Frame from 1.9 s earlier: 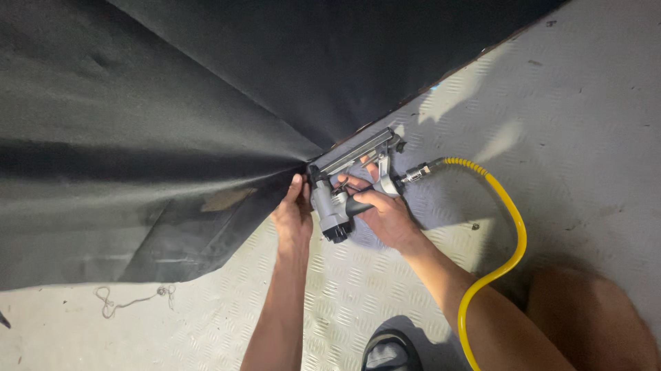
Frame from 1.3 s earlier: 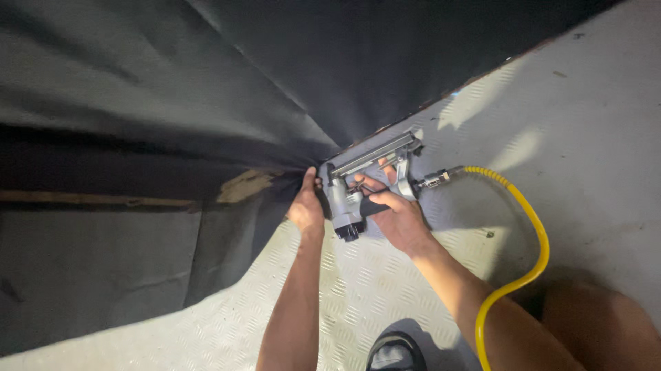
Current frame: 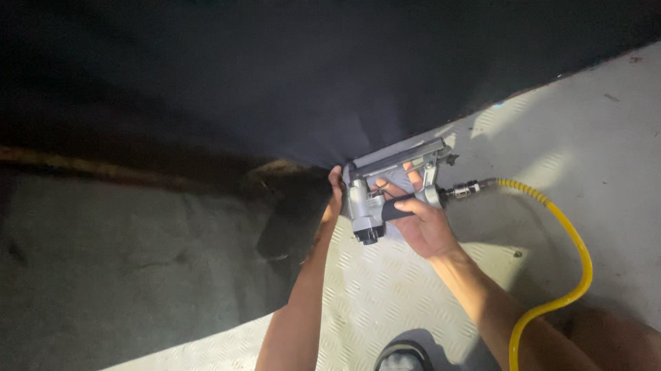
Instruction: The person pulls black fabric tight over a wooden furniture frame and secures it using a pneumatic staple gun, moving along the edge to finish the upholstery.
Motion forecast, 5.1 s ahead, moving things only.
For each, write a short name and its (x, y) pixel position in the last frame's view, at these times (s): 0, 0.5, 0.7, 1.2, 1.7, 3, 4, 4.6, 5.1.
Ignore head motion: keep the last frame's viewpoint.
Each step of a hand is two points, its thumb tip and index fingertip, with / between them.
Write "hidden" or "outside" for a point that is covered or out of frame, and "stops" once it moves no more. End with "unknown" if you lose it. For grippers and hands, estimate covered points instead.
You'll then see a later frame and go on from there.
black upholstery fabric: (248, 129) (246, 134) (250, 133) (250, 129) (255, 105) (240, 87) (240, 70) (252, 83) (265, 71)
left hand: (332, 168)/(313, 176) (338, 169)/(336, 169) (339, 169)/(351, 177) (332, 176)/(340, 186) (277, 196)/(275, 203) (254, 208)/(248, 208) (255, 207)/(253, 215) (250, 209)/(244, 205) (248, 197)/(244, 208)
right hand: (403, 204)/(404, 162) (397, 198)/(397, 160) (395, 193)/(399, 160) (393, 189)/(400, 162) (404, 205)/(409, 168) (407, 212)/(405, 176) stops

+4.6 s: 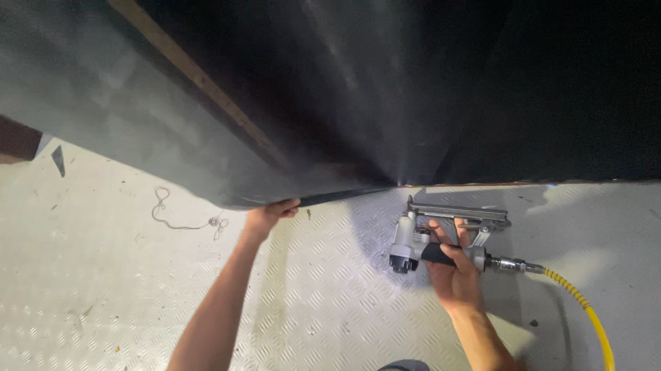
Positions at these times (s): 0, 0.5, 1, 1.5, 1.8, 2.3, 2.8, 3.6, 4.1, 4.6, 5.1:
pneumatic staple gun: (444, 239) (444, 238) (418, 228) (416, 224) (417, 224) (411, 228) (397, 224) (398, 224) (392, 224) (381, 222) (378, 225)
black upholstery fabric: (341, 93) (357, 88) (352, 84) (344, 88) (342, 86) (347, 81) stops
right hand: (447, 249)/(459, 222) (446, 251)/(456, 221) (421, 238)/(428, 208) (418, 236)/(424, 205) (420, 234)/(428, 203) (417, 239)/(427, 210) (403, 238)/(414, 210) (400, 235)/(408, 202) (396, 237)/(405, 205) (385, 233)/(392, 200) (380, 237)/(387, 204)

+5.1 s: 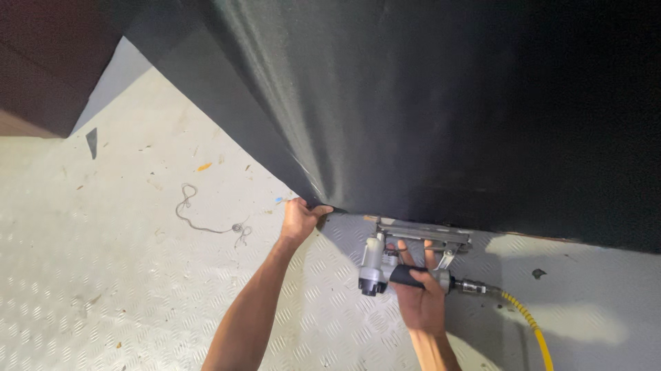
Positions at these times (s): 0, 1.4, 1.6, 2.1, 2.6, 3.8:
pneumatic staple gun: (412, 261) (395, 254) (393, 255) (379, 249) (376, 249) (369, 248)
black upholstery fabric: (395, 106) (388, 110) (390, 108) (388, 108) (384, 110) (379, 114)
left hand: (329, 208)/(312, 221) (330, 208)/(321, 207) (329, 207)/(319, 207) (329, 208)/(312, 219) (330, 208)/(314, 217) (325, 208)/(312, 211)
right hand: (413, 274)/(424, 240) (397, 264)/(409, 233) (393, 267)/(403, 233) (379, 261)/(393, 229) (378, 259)/(391, 227) (370, 259)/(380, 225)

